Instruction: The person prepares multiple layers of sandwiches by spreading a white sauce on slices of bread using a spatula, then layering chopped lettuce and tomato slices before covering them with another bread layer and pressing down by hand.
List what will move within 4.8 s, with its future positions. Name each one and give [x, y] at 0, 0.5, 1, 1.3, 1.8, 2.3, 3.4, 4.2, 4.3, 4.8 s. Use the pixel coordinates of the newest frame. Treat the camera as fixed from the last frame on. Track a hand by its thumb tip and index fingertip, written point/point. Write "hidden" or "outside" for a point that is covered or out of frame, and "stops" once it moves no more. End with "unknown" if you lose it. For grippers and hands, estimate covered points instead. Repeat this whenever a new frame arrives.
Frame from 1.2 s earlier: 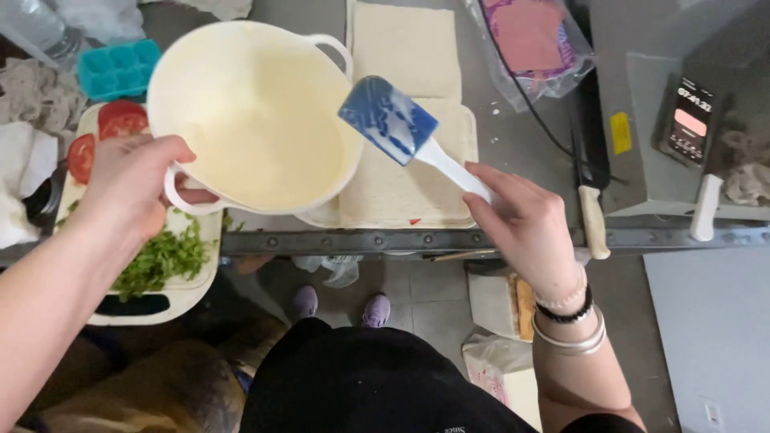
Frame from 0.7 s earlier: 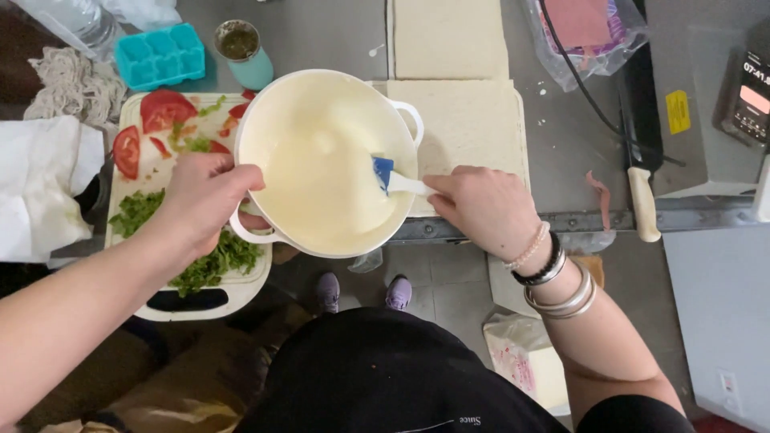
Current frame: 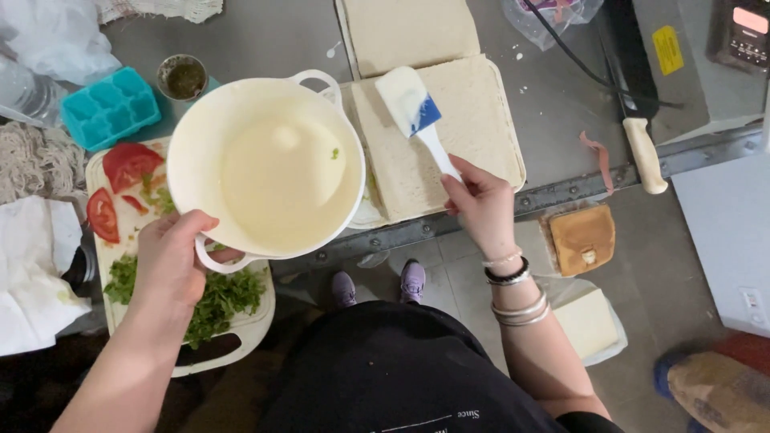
white two-handled bowl: [266, 167] [231, 181] [235, 178] [232, 179] [225, 186] [225, 189] [264, 189] [298, 185] [290, 187] [258, 191]
blue spatula with white handle: [428, 132] [443, 117] [489, 108] [499, 104] [443, 131] [414, 104] [496, 118] [411, 171] [437, 158] [493, 147]
left hand: [213, 218]/[217, 208] [188, 244]/[188, 238] [196, 241]/[195, 240] [194, 243]/[182, 246] [189, 251]/[180, 260] [190, 254]/[180, 259] [233, 236]/[221, 240] [258, 233]/[253, 229] [249, 240]/[241, 240] [216, 253]/[211, 260]
right hand: [446, 179]/[447, 155] [463, 158]/[463, 140] [514, 155]/[505, 132] [533, 145]/[516, 123] [483, 165]/[463, 146] [461, 118]/[436, 109] [519, 146]/[521, 130] [441, 212]/[439, 192] [462, 200]/[463, 180] [518, 186]/[513, 169]

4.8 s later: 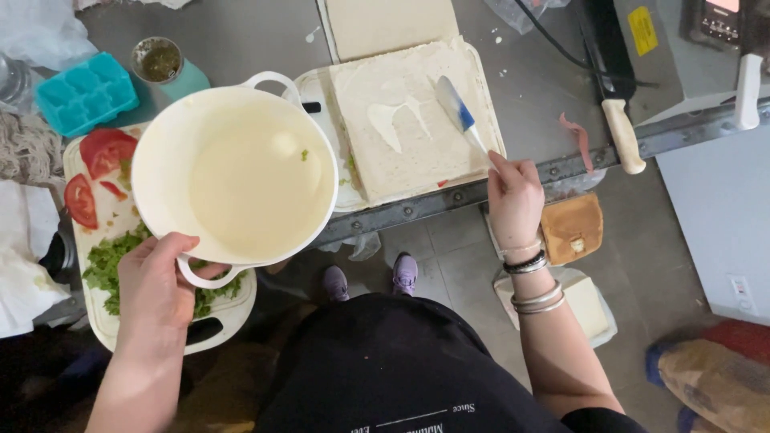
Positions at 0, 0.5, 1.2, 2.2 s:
white two-handled bowl: [235, 176] [226, 176] [214, 170] [209, 184]
blue spatula with white handle: [472, 131] [473, 129] [396, 169] [472, 75]
left hand: [193, 238]/[187, 245] [184, 239]/[180, 238] [171, 232]/[167, 226] [168, 248]/[166, 248]
right hand: [497, 170]/[491, 153] [495, 172]/[488, 150] [436, 210]/[417, 185] [498, 110]/[500, 121]

